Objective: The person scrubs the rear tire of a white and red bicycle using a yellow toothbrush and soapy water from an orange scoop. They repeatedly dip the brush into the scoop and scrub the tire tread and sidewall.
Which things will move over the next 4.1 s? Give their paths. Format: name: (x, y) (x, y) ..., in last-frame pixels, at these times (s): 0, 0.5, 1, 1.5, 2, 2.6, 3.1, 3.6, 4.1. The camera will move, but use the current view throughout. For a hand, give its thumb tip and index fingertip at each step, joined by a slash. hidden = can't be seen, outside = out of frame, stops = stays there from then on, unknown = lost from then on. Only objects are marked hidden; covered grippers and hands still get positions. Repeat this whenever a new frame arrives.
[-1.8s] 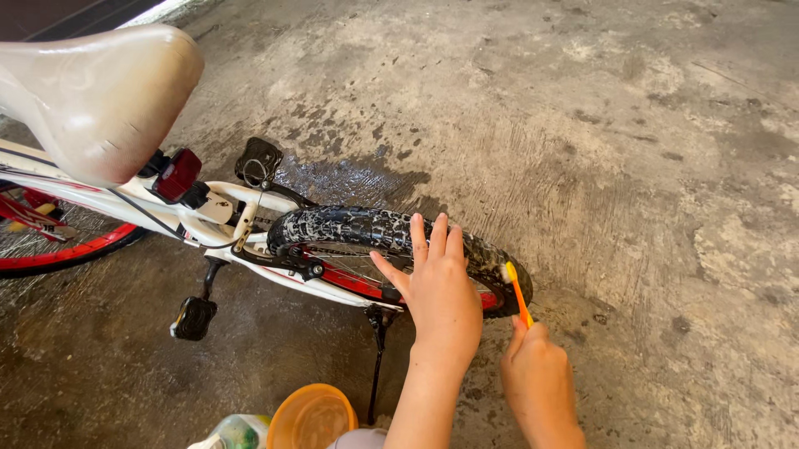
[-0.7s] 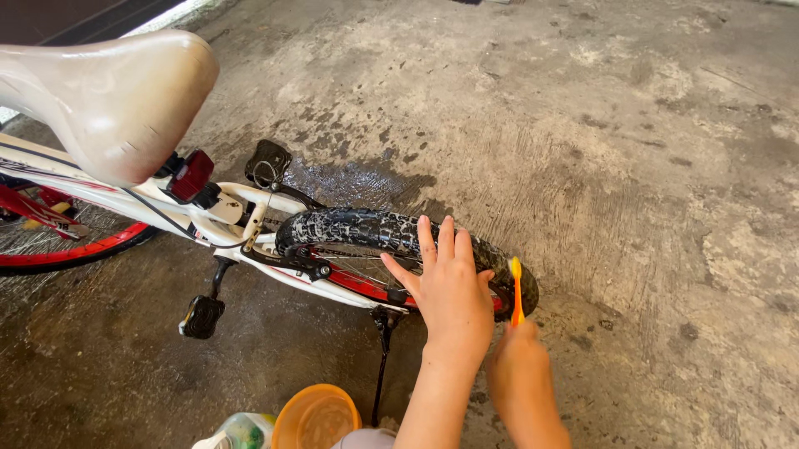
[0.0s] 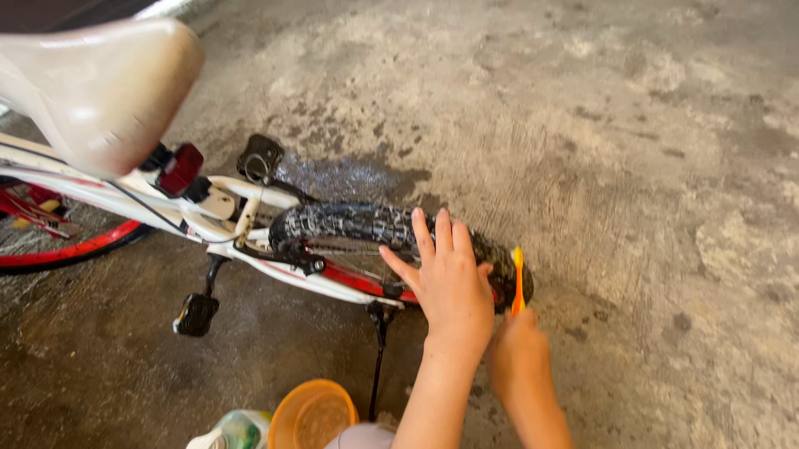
yellow and orange toothbrush: (518, 283) (521, 268) (522, 299) (525, 291) (516, 295) (527, 299) (528, 296) (555, 298) (551, 290)
left hand: (483, 270)/(457, 224) (483, 266)/(457, 226) (484, 264)/(458, 221) (483, 261)/(457, 222) (486, 265)/(461, 225) (480, 266)/(459, 225) (508, 267)/(475, 222) (498, 250)/(494, 239) (496, 263)/(502, 259)
right hand: (508, 315)/(517, 325) (522, 295)/(533, 315) (513, 315)/(523, 328) (510, 315)/(520, 328) (506, 318)/(477, 321) (514, 317)/(524, 326) (510, 325)/(519, 334) (563, 310)/(569, 303) (572, 309)/(586, 304)

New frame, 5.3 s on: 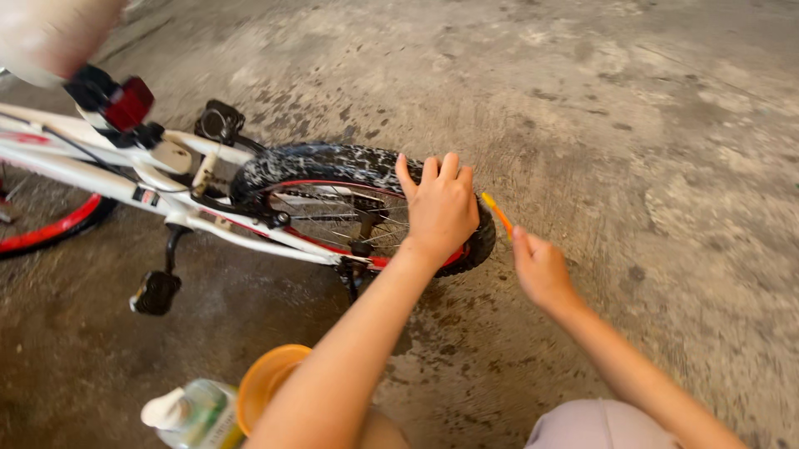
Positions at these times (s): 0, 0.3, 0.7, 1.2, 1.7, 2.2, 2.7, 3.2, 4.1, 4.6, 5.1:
yellow and orange toothbrush: (502, 217) (513, 245) (526, 236) (519, 235) (529, 248) (428, 335) (324, 396) (429, 350) (339, 359) (237, 408) (243, 414)
orange plastic scoop: (271, 384) (271, 384) (271, 384) (271, 384) (271, 384) (271, 384) (317, 415) (423, 361) (421, 325) stops
soap pump bottle: (201, 417) (201, 417) (201, 417) (201, 417) (201, 417) (201, 417) (201, 417) (201, 417) (228, 434) (207, 439) (210, 439)
left hand: (467, 192)/(463, 187) (478, 190)/(470, 186) (489, 215)/(483, 207) (488, 200)/(481, 200) (484, 198)/(477, 203) (314, 394)/(299, 396) outside (410, 422)/(399, 417) (205, 417)/(190, 424) (139, 411)/(148, 418) (135, 414)/(149, 417)
right hand: (520, 230)/(526, 259) (524, 259)/(526, 267) (540, 222)/(543, 229) (534, 216)/(556, 221) (543, 237)/(570, 230) (456, 339)/(457, 331) (338, 392)/(336, 387) (449, 349)/(445, 346) (349, 346)/(355, 356) (252, 398)/(256, 409) (248, 406)/(254, 417)

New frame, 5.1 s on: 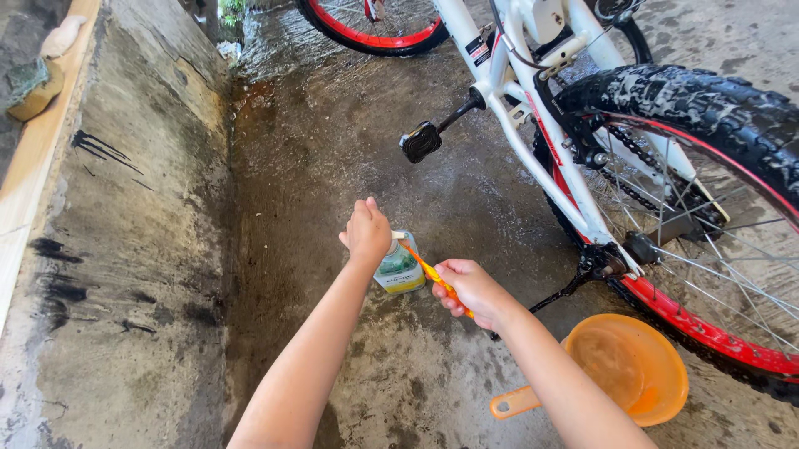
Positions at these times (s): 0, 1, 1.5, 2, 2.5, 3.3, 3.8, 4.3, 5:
yellow and orange toothbrush: (428, 269) outside outside outside outside outside outside outside outside
soap pump bottle: (398, 263) (452, 288) (535, 313) (586, 328) stops
left hand: (370, 201)/(372, 209) (421, 261)/(422, 247) (509, 293)/(504, 264) outside outside outside outside outside outside
right hand: (436, 267)/(433, 279) outside outside outside outside outside outside outside outside

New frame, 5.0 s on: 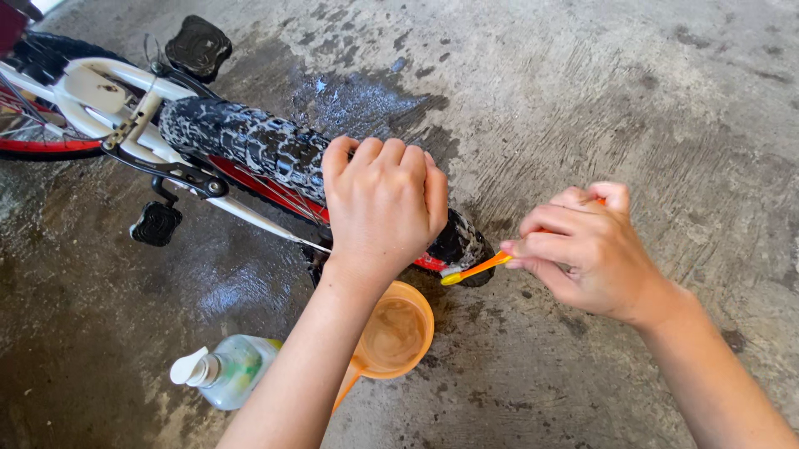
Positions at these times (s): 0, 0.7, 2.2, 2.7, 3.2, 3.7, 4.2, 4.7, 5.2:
yellow and orange toothbrush: (484, 266) (500, 278) (514, 269) (512, 290) (487, 290) (475, 282) (508, 288) (549, 250) (513, 275)
left hand: (428, 155)/(414, 182) (430, 156)/(416, 183) (429, 155)/(415, 182) (432, 158)/(417, 182) (432, 157)/(419, 182) (438, 160)/(422, 182) stops
right hand: (515, 254)/(518, 258) (526, 267)/(543, 278) (540, 273)/(539, 266) (536, 292)/(549, 297) (514, 307)/(516, 306) (517, 312)/(515, 308) (548, 294)/(540, 298) (572, 247)/(566, 261) (546, 268)/(554, 280)

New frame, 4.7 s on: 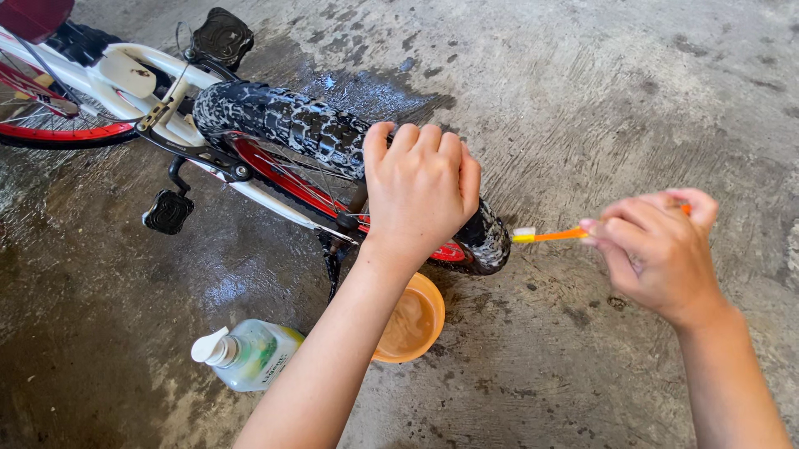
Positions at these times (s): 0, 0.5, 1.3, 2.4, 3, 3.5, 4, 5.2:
yellow and orange toothbrush: (558, 236) (523, 259) (541, 260) (533, 277) (523, 273) (507, 273) (508, 270) (508, 232)
left hand: (464, 146)/(447, 167) (464, 147)/(448, 165) (461, 146)/(445, 165) (463, 142)/(448, 160) (461, 143)/(446, 164) (459, 146)/(443, 170) (455, 143)/(439, 168) (407, 225)/(392, 166)
right hand: (580, 233)/(574, 246) (555, 252)/(562, 264) (562, 253)/(561, 262) (549, 279)/(545, 278) (550, 279)/(549, 274) (511, 291)/(510, 282) (507, 294)/(506, 293) (510, 249)/(509, 243)

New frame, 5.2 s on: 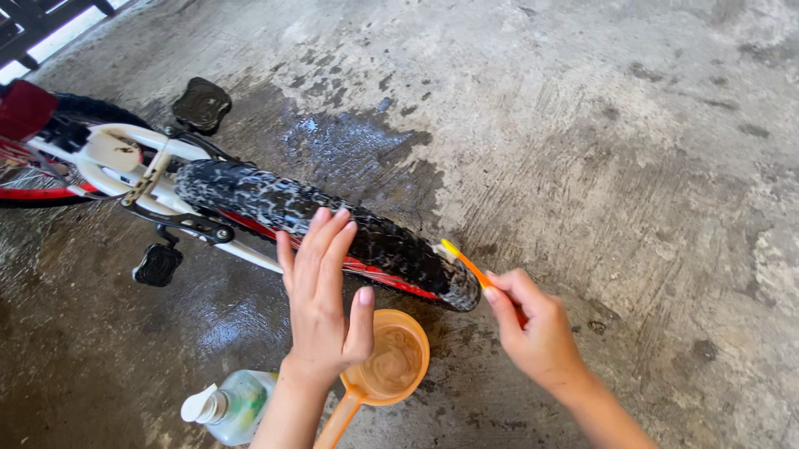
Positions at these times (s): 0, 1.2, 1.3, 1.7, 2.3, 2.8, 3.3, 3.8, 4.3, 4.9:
yellow and orange toothbrush: (474, 269) (437, 228) (469, 245) (490, 286) (475, 322) (476, 321) (459, 322) (481, 318) (506, 307) (513, 292)
left hand: (368, 278)/(351, 222) (385, 245)/(362, 211) (385, 241)/(361, 207) (425, 255)/(372, 201) (437, 254)/(369, 197) stops
right hand: (478, 286)/(477, 279) (467, 256)/(471, 253) (481, 266)/(480, 263) (497, 300)/(496, 286) (492, 328)/(493, 329) (486, 335)/(485, 332) (483, 338)/(475, 329) (494, 323)/(505, 331) (514, 303)/(518, 307) (522, 289)/(527, 285)

